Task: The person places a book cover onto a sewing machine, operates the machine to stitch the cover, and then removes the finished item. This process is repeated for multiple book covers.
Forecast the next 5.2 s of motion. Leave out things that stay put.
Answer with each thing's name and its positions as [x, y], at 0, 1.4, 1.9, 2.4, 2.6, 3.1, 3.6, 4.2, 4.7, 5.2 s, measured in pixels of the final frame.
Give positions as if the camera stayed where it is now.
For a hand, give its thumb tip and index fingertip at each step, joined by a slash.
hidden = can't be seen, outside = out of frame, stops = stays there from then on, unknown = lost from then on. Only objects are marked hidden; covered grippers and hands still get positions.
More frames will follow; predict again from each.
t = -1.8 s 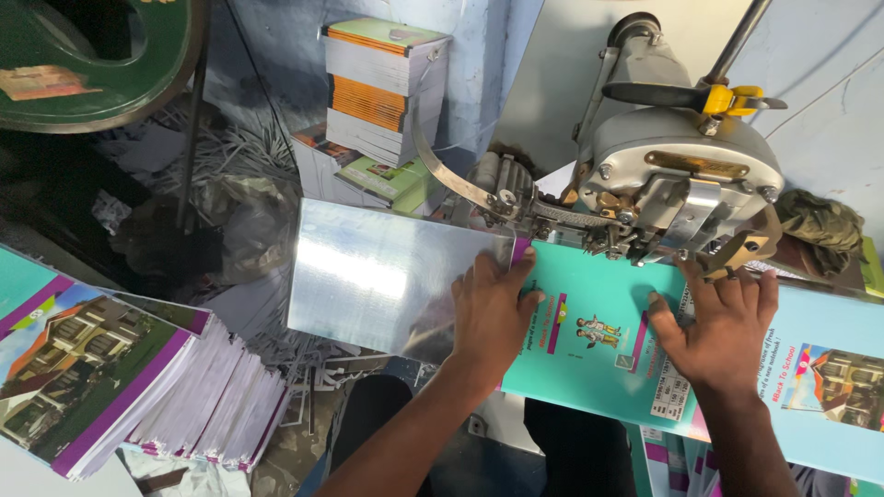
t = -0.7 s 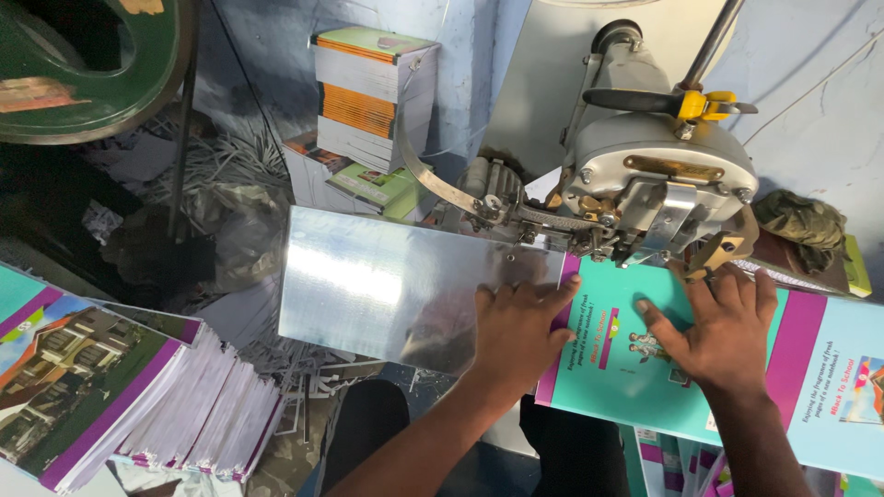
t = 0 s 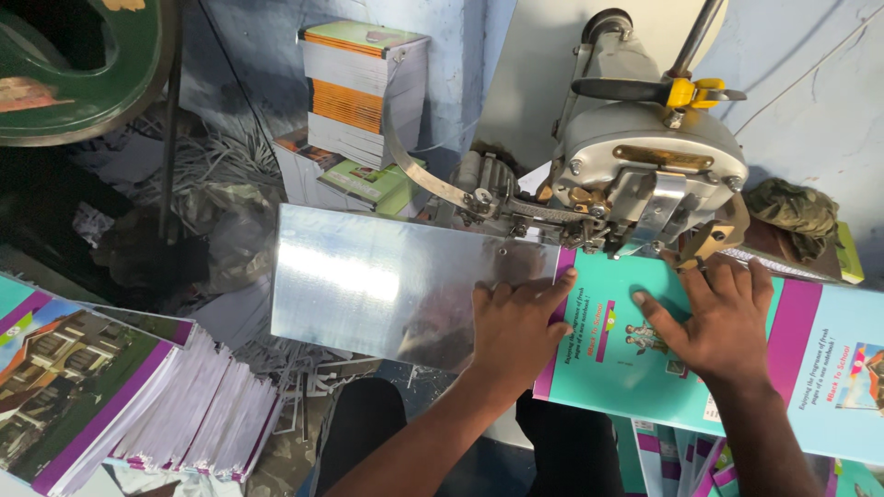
teal and blue booklet with purple bands: [780, 345] outside outside outside outside outside outside stops
left hand: [569, 331]/[573, 274] [662, 353]/[678, 293] [752, 429]/[758, 352] [768, 453]/[801, 404] [768, 453]/[797, 404] [770, 453]/[794, 410] [761, 451]/[792, 415] [610, 363]/[622, 360] [493, 315]/[501, 288] [428, 312]/[419, 273]
right hand: [641, 308]/[651, 270] [875, 395]/[881, 348] outside outside outside outside outside [774, 385]/[775, 369] [617, 328]/[620, 310] [492, 308]/[491, 281]

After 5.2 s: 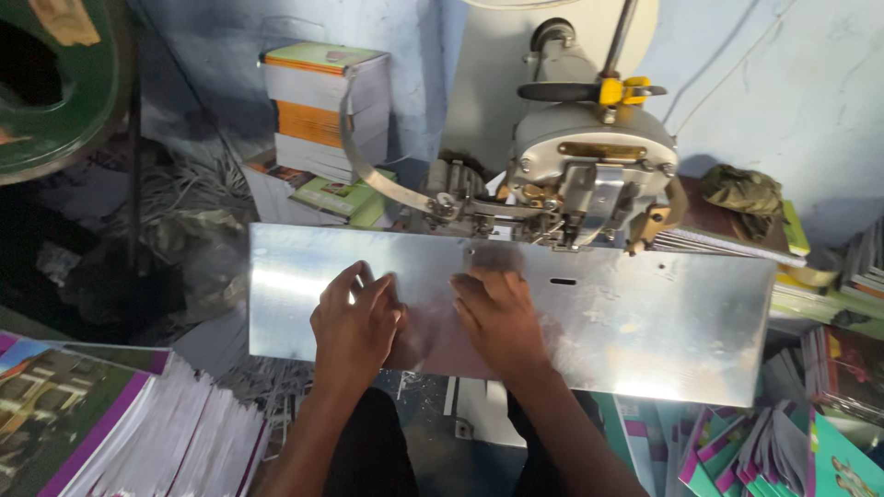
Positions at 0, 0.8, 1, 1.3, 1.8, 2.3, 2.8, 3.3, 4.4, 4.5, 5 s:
teal and blue booklet with purple bands: [48, 407] [48, 407] [48, 407] [48, 407] outside outside outside outside outside outside outside
left hand: [397, 314]/[386, 277] [255, 366]/[226, 315] [209, 391]/[169, 341] [148, 429]/[69, 392] [84, 449]/[36, 472] [87, 452]/[51, 476] [58, 454]/[57, 457] [120, 474]/[109, 473] [141, 404]/[115, 380] [152, 383]/[129, 334] [174, 355]/[181, 321]
right hand: [457, 306]/[454, 280] [368, 303]/[374, 259] [371, 301]/[377, 258] [368, 303]/[375, 261] [371, 305]/[379, 263] [371, 304]/[379, 261] [373, 305]/[382, 261] [282, 392]/[282, 359] [244, 402]/[237, 386] [248, 401]/[238, 386] [254, 396]/[247, 386]

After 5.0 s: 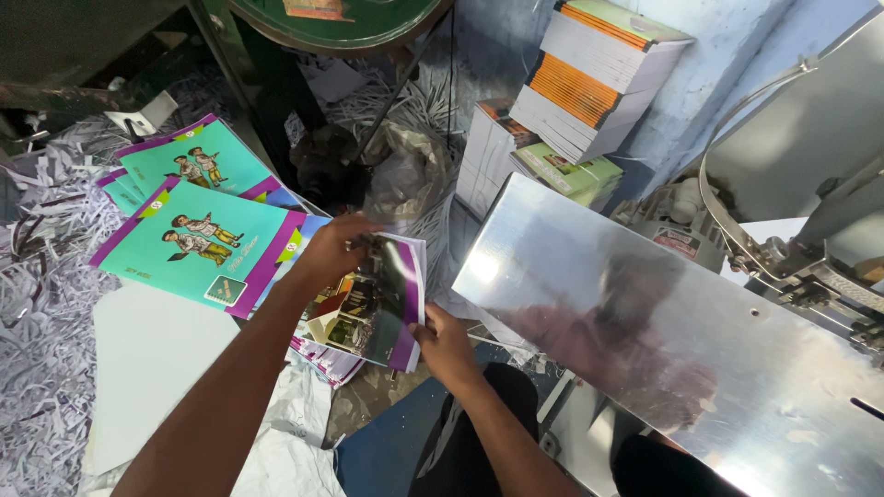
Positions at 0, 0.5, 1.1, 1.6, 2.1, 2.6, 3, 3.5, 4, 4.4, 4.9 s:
teal and blue booklet with purple bands: [267, 266] [262, 263] [260, 264] [299, 268] [388, 280] [443, 293] [460, 298] [474, 285] [468, 276] [472, 265] [464, 263]
left hand: [362, 256]/[380, 228] [359, 251]/[360, 240] [359, 245]/[363, 231] [401, 246]/[391, 231] [467, 259]/[457, 237] [363, 223]/[365, 206] [349, 220]/[332, 213] [306, 238]/[306, 248] [256, 220]/[260, 219] [259, 184]/[259, 177] [254, 179]/[256, 172]
right hand: [411, 325]/[406, 312] [403, 321]/[402, 308] [387, 334]/[388, 322] [443, 339]/[434, 322] [546, 368]/[528, 361] [632, 402]/[616, 388] [650, 412]/[639, 391] [662, 409]/[648, 391] [666, 399]/[651, 384] [666, 403]/[673, 375] [678, 438]/[668, 395]

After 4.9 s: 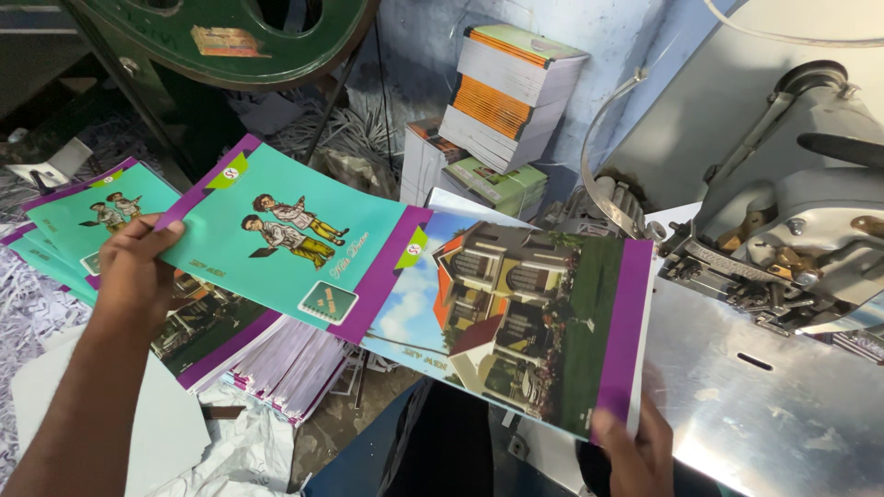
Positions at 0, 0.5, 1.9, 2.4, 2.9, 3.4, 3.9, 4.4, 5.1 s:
teal and blue booklet with purple bands: [383, 276] [349, 298] [432, 255] [459, 270] [495, 289] [526, 302] [546, 308] [558, 313] [560, 315]
left hand: [176, 222]/[177, 216] [140, 213]/[140, 210] [290, 129]/[275, 129] [331, 113]/[330, 123] [382, 171]/[383, 167] [411, 178]/[413, 175] [429, 184]/[430, 178] [438, 189]/[439, 185] [438, 192]/[436, 186]
right hand: [601, 410]/[596, 373] [542, 439]/[564, 365] [629, 303]/[642, 307] [675, 315]/[691, 349] [710, 341]/[745, 381] [764, 370]/[820, 374] [789, 380]/[826, 343] [802, 384]/[844, 343] [807, 386]/[845, 342]

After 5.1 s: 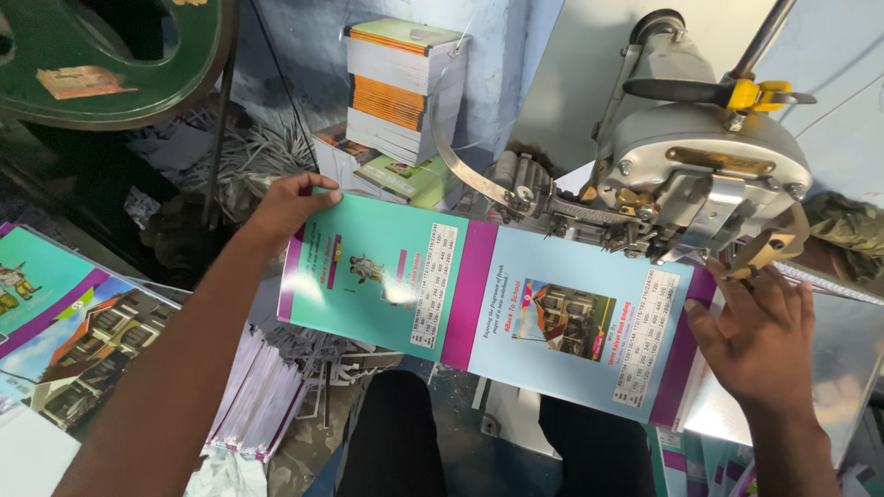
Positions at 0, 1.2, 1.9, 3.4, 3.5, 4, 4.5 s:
teal and blue booklet with purple bands: [472, 295] [519, 308] [560, 317] [636, 339] [646, 340] [665, 343] [683, 346]
left hand: [336, 197]/[335, 191] [378, 210]/[363, 190] [414, 220]/[400, 198] [459, 264]/[455, 232] [466, 268]/[464, 234] [478, 273]/[479, 239] [496, 277]/[498, 245]
right hand: [691, 314]/[715, 268] [755, 324]/[780, 282] [701, 300]/[720, 273] [651, 300]/[679, 265] [660, 301]/[686, 262] [680, 302]/[704, 268] [662, 301]/[695, 262]

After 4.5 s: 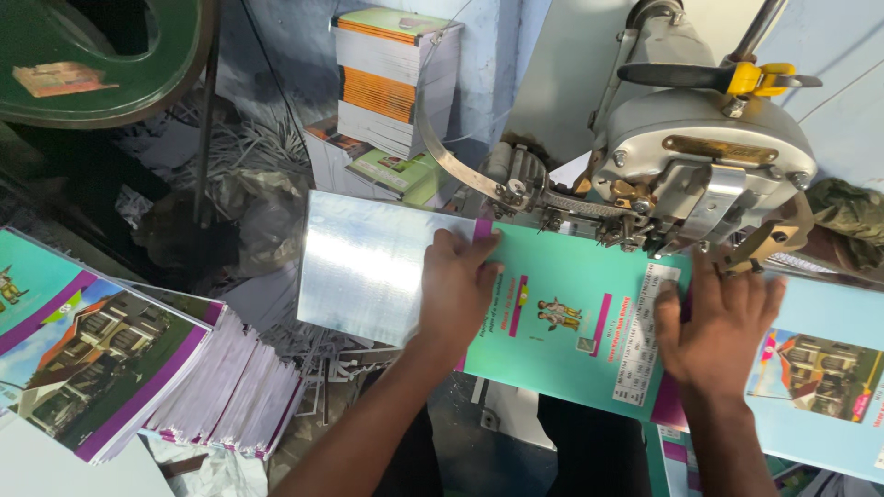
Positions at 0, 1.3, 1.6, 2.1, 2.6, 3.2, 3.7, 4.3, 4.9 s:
teal and blue booklet with purple bands: [687, 338] [754, 351] [790, 360] [825, 366] [836, 374] [847, 381] [877, 396] outside outside
left hand: [494, 270]/[496, 238] [553, 288]/[559, 252] [578, 292]/[585, 256] [603, 315]/[612, 274] [609, 317]/[618, 275] [617, 315]/[626, 274] [644, 315]/[658, 280] [719, 376]/[736, 332] [825, 446]/[853, 386]
right hand: [665, 292]/[699, 252] [687, 294]/[728, 264] [649, 294]/[682, 249] [681, 298]/[716, 265] [685, 297]/[731, 272] [829, 364]/[822, 280] [880, 374]/[870, 312] outside outside

